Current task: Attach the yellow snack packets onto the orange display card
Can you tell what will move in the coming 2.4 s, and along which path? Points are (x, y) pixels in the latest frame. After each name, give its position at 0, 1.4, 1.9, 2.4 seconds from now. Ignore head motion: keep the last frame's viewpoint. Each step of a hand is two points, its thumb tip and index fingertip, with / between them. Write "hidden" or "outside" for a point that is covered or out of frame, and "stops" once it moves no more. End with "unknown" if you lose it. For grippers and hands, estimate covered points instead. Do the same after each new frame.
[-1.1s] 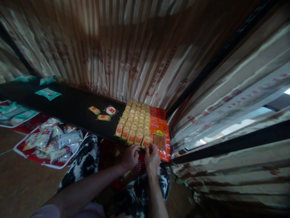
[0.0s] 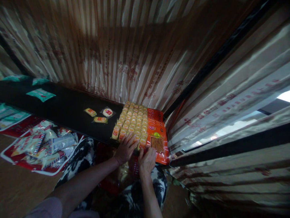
left hand: (133, 148)/(139, 142) (133, 148)/(137, 141) (131, 144)/(135, 136) (133, 146)/(136, 137)
right hand: (143, 148)/(144, 147) (143, 146)/(143, 144) (139, 135)/(144, 130) (140, 135)/(145, 130)

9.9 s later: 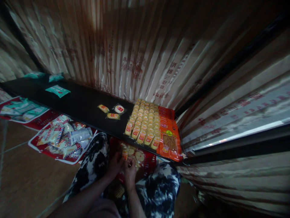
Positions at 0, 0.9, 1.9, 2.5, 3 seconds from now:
yellow snack packet: (125, 156) (127, 150) (123, 142) (121, 137) (121, 128)
left hand: (123, 159)/(123, 155) (122, 155)/(123, 150) (119, 148)/(119, 144) (117, 142)/(118, 138) (118, 131)/(118, 128)
right hand: (125, 160)/(127, 159) (127, 156)/(129, 155) (123, 148)/(124, 147) (122, 144)/(122, 142) (122, 136)/(123, 130)

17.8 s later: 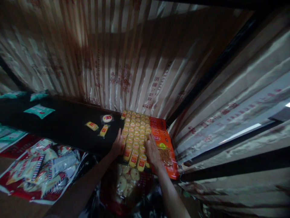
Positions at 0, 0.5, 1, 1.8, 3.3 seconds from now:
yellow snack packet: (134, 159) (134, 159) (134, 159) (134, 159) (129, 171)
yellow snack packet: (142, 163) (142, 163) (142, 163) (142, 163) (136, 173)
right hand: (148, 143)/(148, 135) (148, 145)/(148, 137) (150, 151)/(150, 142) (143, 177)/(144, 167) (137, 180)/(139, 171)

